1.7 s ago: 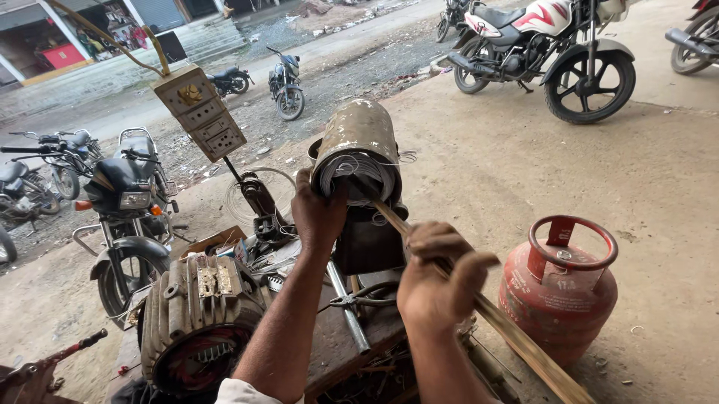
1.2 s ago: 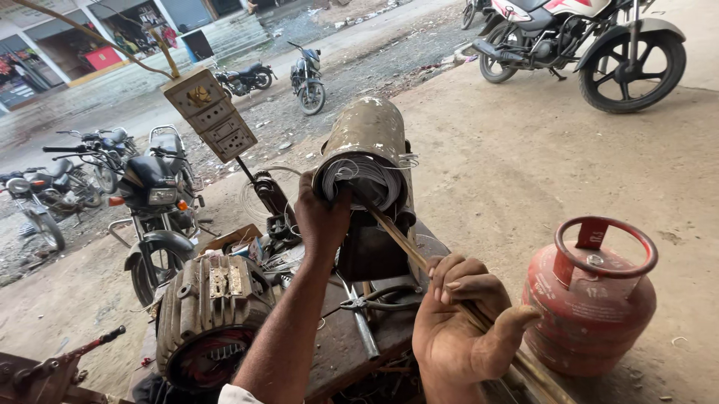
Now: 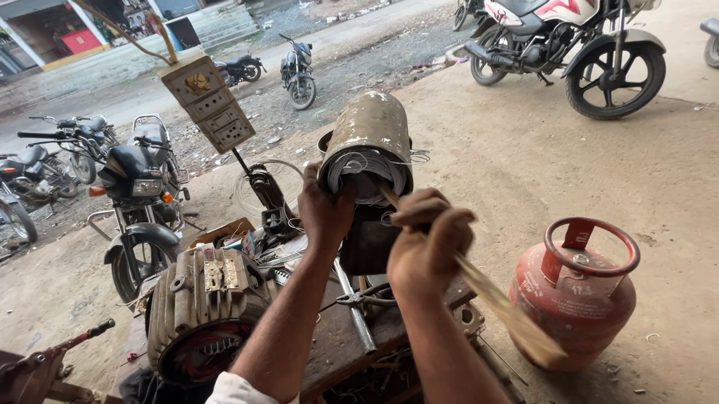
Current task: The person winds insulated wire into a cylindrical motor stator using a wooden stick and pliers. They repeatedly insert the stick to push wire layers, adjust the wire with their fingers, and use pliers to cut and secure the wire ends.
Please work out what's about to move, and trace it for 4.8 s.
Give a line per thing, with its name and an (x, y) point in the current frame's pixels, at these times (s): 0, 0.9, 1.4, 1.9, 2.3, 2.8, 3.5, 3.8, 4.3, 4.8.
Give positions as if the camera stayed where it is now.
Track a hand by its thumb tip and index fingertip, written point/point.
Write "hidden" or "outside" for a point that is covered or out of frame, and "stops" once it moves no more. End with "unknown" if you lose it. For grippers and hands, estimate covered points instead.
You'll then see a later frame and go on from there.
long wooden stick: (466, 269) (501, 390) outside (302, 318) (300, 287) stops
black pliers: (365, 297) (365, 297) (365, 297) (365, 297) (365, 297) (379, 304) (495, 298) (452, 216) (457, 191) (438, 204)
left hand: (351, 180)/(330, 166) (321, 305)/(309, 284) (359, 353)/(383, 362) (344, 308)/(343, 302) (317, 397)/(302, 368) (353, 271)/(325, 231) (381, 195)/(358, 137) (373, 193)/(371, 142) (391, 187)/(387, 140) (402, 180)/(431, 109)
right hand: (465, 218)/(410, 226) outside outside (366, 384)/(370, 372) (384, 306)/(381, 288) (407, 316)/(408, 301) (497, 324)/(501, 316) (486, 245)/(498, 217) (506, 212)/(511, 202) (472, 224)/(496, 209)

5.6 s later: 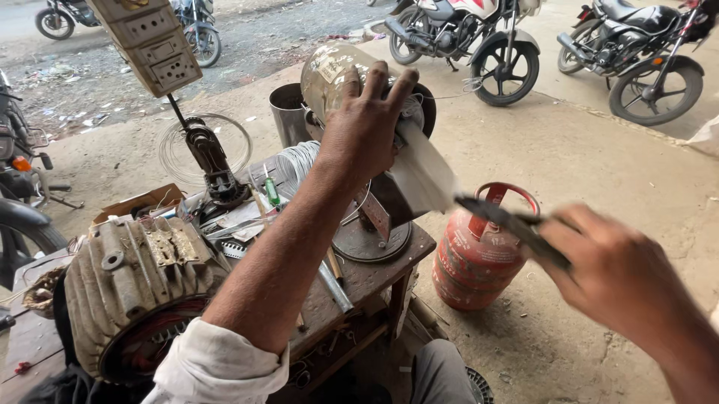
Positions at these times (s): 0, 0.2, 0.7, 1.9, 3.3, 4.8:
black pliers: (511, 227) (553, 363) (378, 283) (426, 143) (416, 138) (483, 291)
white insulation sheet: (422, 168) (429, 353) (355, 248) (339, 229) stops
cylindrical motor stator with white wire: (362, 95) (366, 99) (414, 105) (367, 100) stops
left hand: (384, 153)/(416, 70) (394, 140)/(417, 70) (394, 110)/(401, 90) (341, 130)/(387, 79) (372, 148)/(386, 72) (378, 127)/(385, 70)
right hand: (534, 262)/(555, 248) (576, 376)/(568, 361) (385, 295)/(392, 300) (436, 158)/(437, 148) (449, 142)/(450, 148) (476, 281)/(499, 263)

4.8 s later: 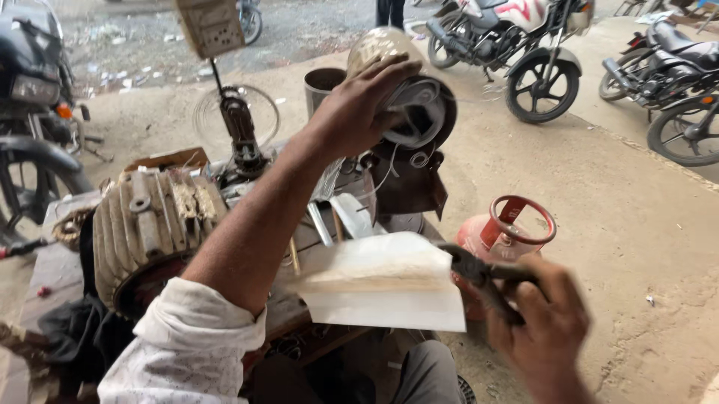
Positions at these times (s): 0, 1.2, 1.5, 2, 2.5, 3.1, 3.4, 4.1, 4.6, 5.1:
black pliers: (485, 278) (382, 293) (384, 274) (375, 236) (385, 238) stops
white insulation sheet: (380, 283) (356, 235) (361, 225) (345, 228) (344, 217) stops
short thin wooden stick: hidden (273, 261) (273, 261) (273, 261) (273, 261) (271, 232) (258, 254) (356, 285) (441, 223) (456, 201)
cylindrical motor stator with white wire: (400, 90) (409, 101) (409, 101) (409, 101) (409, 101) (409, 101) (409, 101) (409, 101) (409, 101) (399, 90)
left hand: (406, 117)/(422, 61) (356, 271)/(374, 249) (348, 249)/(362, 231) (351, 253)/(355, 233) (301, 288)/(295, 272) (271, 268)/(268, 251) (276, 262)/(278, 247) (318, 295)/(315, 289) (406, 203)/(402, 184) (398, 151)/(419, 121)
right hand: (479, 278)/(505, 264) (385, 304)/(380, 317) (371, 291)/(372, 302) (370, 254)/(377, 243) (410, 309)/(416, 300) (390, 352)/(391, 337) (363, 360)/(363, 344) (402, 294)/(406, 253) (483, 241)/(480, 227) (483, 216)/(484, 202)

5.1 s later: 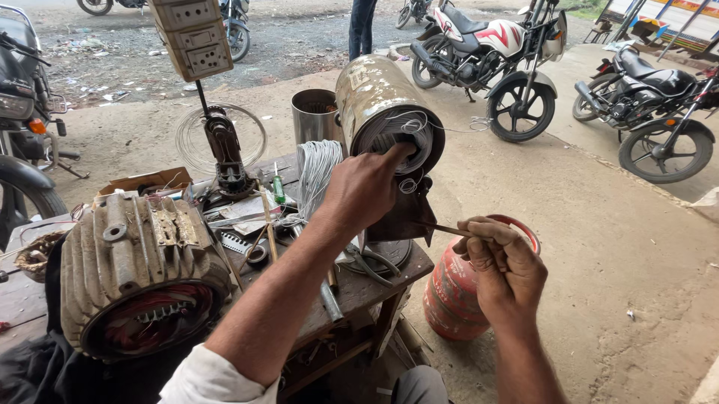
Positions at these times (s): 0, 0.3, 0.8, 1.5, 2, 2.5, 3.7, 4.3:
short thin wooden stick: (447, 229) (449, 236) (447, 229) (457, 182) (422, 162) hidden hidden hidden
left hand: (387, 175)/(408, 145) (368, 184)/(396, 132) (373, 181)/(403, 137) (390, 187)/(402, 161) (386, 194)/(390, 168) (391, 191)/(396, 152) (401, 195)/(398, 148) (404, 206)/(407, 150)
right hand: (474, 242)/(474, 228) (472, 247)/(473, 234) (467, 242)/(468, 230) (478, 199)/(479, 190) (432, 184)/(428, 171) (433, 172)/(424, 169) (439, 195)/(423, 182) (446, 200)/(428, 187)

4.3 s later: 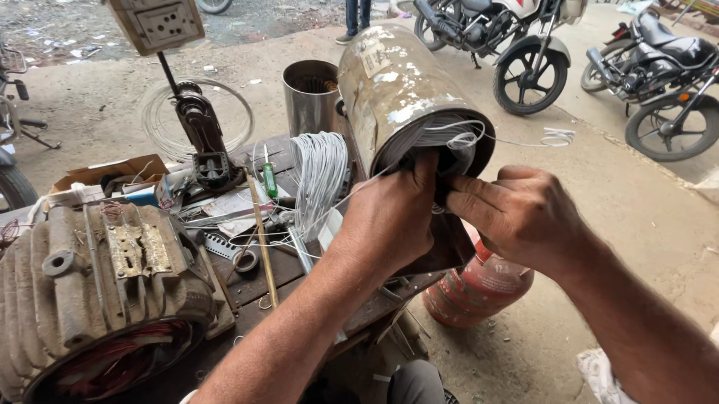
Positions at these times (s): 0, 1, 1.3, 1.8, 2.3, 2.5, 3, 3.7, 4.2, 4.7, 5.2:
left hand: (420, 217)/(427, 151) (408, 222)/(408, 168) (417, 238)/(416, 188) (428, 244)/(421, 199) (422, 209)/(420, 154) (417, 209)/(415, 159) (416, 222)/(409, 176) (409, 215)/(414, 174) (419, 224)/(432, 183) (418, 231)/(435, 194) (422, 235)/(430, 213)
right hand: (472, 213)/(453, 199) (435, 208)/(426, 167) (447, 209)/(432, 185) (451, 206)/(435, 185) (457, 198)/(446, 182) (452, 200)/(442, 182) (446, 213)/(438, 190) (454, 195)/(444, 191) (486, 227)/(494, 224) (480, 204)/(495, 200) (474, 206)/(488, 204)

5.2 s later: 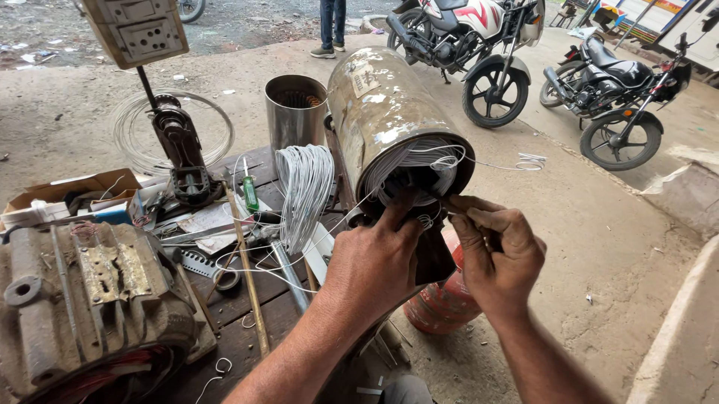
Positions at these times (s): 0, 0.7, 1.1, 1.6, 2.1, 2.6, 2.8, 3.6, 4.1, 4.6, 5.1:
left hand: (407, 247)/(414, 226) (402, 255)/(413, 231) (410, 251)/(420, 230) (410, 247)/(419, 231) (420, 251)/(420, 228) (407, 252)/(415, 229) (408, 254)/(415, 225) (420, 246)/(422, 215) (411, 241)/(415, 208) (412, 238)/(409, 219) (411, 245)/(415, 223)
right hand: (457, 218)/(470, 216) (456, 214)/(467, 215) (455, 225)/(465, 224) (449, 220)/(454, 211) (455, 230)/(456, 222) (453, 231)/(447, 227) (452, 231)/(447, 224) (461, 220)/(448, 215) (443, 205)/(439, 196) (433, 201)/(463, 141) (434, 188)/(468, 143)

